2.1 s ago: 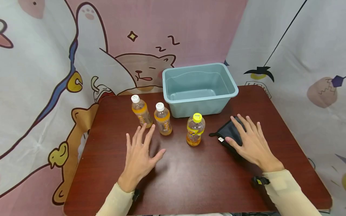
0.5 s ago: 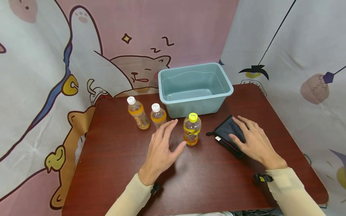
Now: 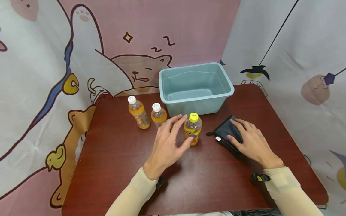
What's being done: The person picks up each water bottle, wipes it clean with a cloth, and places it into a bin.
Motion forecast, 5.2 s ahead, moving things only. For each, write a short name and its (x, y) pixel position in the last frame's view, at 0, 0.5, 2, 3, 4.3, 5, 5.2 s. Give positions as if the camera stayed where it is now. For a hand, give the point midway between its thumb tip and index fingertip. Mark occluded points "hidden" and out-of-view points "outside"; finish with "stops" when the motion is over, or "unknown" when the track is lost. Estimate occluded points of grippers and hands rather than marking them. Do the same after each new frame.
left hand: (194, 127) (198, 124) (201, 117) stops
right hand: (234, 130) (234, 131) (234, 133) (235, 133) (234, 132) (238, 146) (230, 140)

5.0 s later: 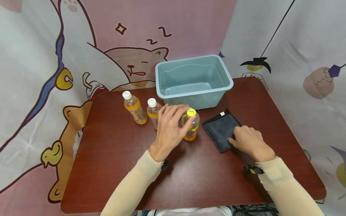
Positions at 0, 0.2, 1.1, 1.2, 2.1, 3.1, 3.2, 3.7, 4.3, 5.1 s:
dark gray cloth: (223, 130) (222, 130) (222, 132) (222, 133) (217, 126) (206, 127) (206, 126) (208, 130) (208, 139) (208, 141)
right hand: (237, 142) (228, 136) (221, 134) (221, 134) (220, 120) (207, 119) (207, 120) (207, 123) (203, 131) (204, 132)

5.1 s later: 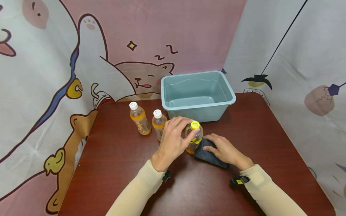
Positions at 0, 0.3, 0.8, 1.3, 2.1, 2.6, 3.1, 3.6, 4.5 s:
dark gray cloth: (211, 153) (210, 152) (210, 149) (212, 145) (209, 139) (209, 139) (210, 144) (209, 153) (210, 156)
right hand: (206, 144) (206, 141) (206, 139) (209, 134) (209, 128) (209, 129) (209, 134) (206, 142) (205, 143)

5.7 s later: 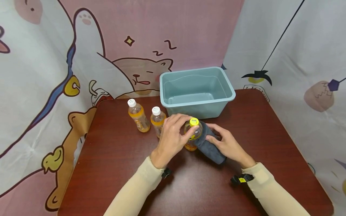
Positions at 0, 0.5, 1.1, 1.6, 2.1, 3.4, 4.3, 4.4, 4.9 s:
dark gray cloth: (209, 143) (210, 141) (209, 140) (209, 139) (209, 140) (211, 154) (215, 152) stops
right hand: (208, 132) (209, 130) (209, 128) (210, 126) (208, 129) (206, 142) (210, 141) stops

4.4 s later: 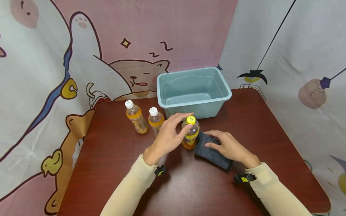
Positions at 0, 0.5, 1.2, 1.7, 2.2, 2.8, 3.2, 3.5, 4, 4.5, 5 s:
dark gray cloth: (213, 151) (212, 151) (212, 149) (213, 140) (209, 135) (203, 135) (202, 135) (202, 137) (204, 141) (205, 149) (205, 151)
right hand: (207, 140) (206, 140) (207, 139) (212, 129) (210, 123) (203, 125) (202, 126) (203, 126) (204, 131) (201, 138) (201, 141)

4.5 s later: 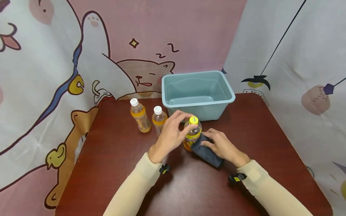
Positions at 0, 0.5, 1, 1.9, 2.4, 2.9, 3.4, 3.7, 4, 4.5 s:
dark gray cloth: (207, 150) (207, 152) (207, 152) (208, 145) (208, 141) (207, 135) (206, 135) (207, 136) (208, 138) (206, 148)
right hand: (204, 140) (203, 142) (203, 141) (206, 133) (208, 128) (207, 123) (206, 125) (207, 126) (207, 128) (204, 137)

